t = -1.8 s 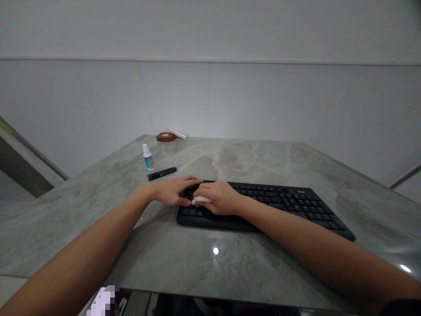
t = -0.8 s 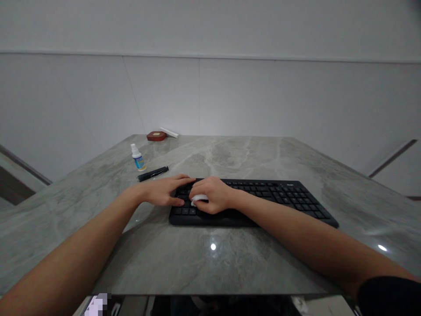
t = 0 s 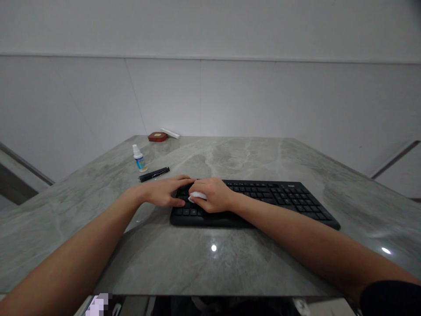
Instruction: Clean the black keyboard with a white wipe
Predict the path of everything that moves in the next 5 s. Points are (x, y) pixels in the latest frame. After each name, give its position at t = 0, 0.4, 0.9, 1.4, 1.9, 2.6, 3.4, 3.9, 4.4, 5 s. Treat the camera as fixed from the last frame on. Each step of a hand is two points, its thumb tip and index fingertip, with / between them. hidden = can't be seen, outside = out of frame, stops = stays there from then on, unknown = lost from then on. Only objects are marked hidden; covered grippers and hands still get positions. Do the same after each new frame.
right hand: (192, 199)/(190, 197) (194, 199)/(192, 199) (195, 200)/(193, 200) (192, 199)/(189, 199) (199, 199)/(198, 201) (199, 201)/(197, 204) (196, 207)/(194, 211) (190, 206)/(186, 208) (191, 202)/(186, 204) (196, 201)/(194, 205)

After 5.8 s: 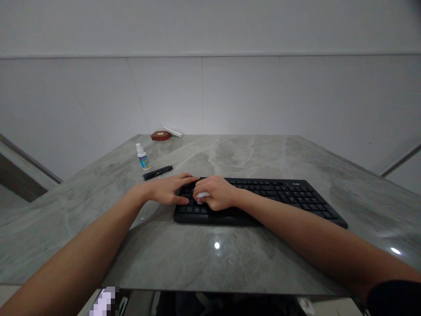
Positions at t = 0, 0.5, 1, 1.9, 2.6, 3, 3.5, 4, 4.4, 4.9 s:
white wipe: (203, 196) (205, 191) (204, 192) (204, 192) (209, 192) (210, 194) (206, 200) (205, 199) (203, 194) (205, 188)
right hand: (202, 200)/(198, 204) (202, 195)/(199, 197) (203, 197)/(199, 199) (205, 196)/(203, 200) (209, 199)/(205, 200) (210, 200)/(207, 204) (205, 207)/(201, 208) (201, 206)/(199, 206) (201, 200)/(198, 199) (202, 194)/(199, 192)

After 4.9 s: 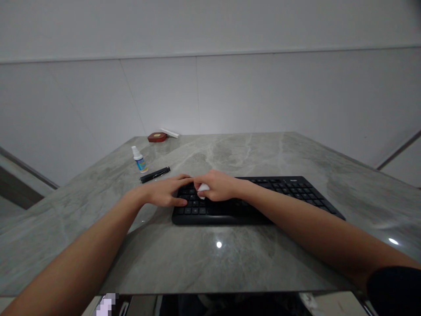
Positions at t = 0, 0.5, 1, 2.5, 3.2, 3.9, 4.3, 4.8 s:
white wipe: (203, 188) (202, 193) (200, 196) (202, 192) (200, 194) (206, 190) (203, 193) (209, 194)
right hand: (200, 195)/(197, 193) (201, 198)/(198, 197) (198, 201)/(194, 199) (202, 196)/(201, 195) (198, 199)/(197, 200) (206, 195)/(205, 196) (202, 199)/(200, 199) (208, 200)/(207, 200)

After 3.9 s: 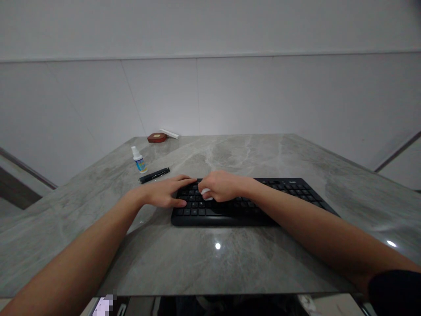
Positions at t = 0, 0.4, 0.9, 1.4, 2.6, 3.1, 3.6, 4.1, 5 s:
white wipe: (205, 191) (202, 194) (208, 195) (208, 195) (208, 194) (210, 201) (210, 204) (215, 197) (212, 200)
right hand: (206, 196)/(204, 197) (202, 200)/(200, 200) (207, 201)/(206, 202) (207, 201)/(206, 201) (205, 198)/(203, 196) (211, 205)/(208, 206) (211, 209)/(207, 209) (217, 203)/(210, 200) (212, 206)/(206, 206)

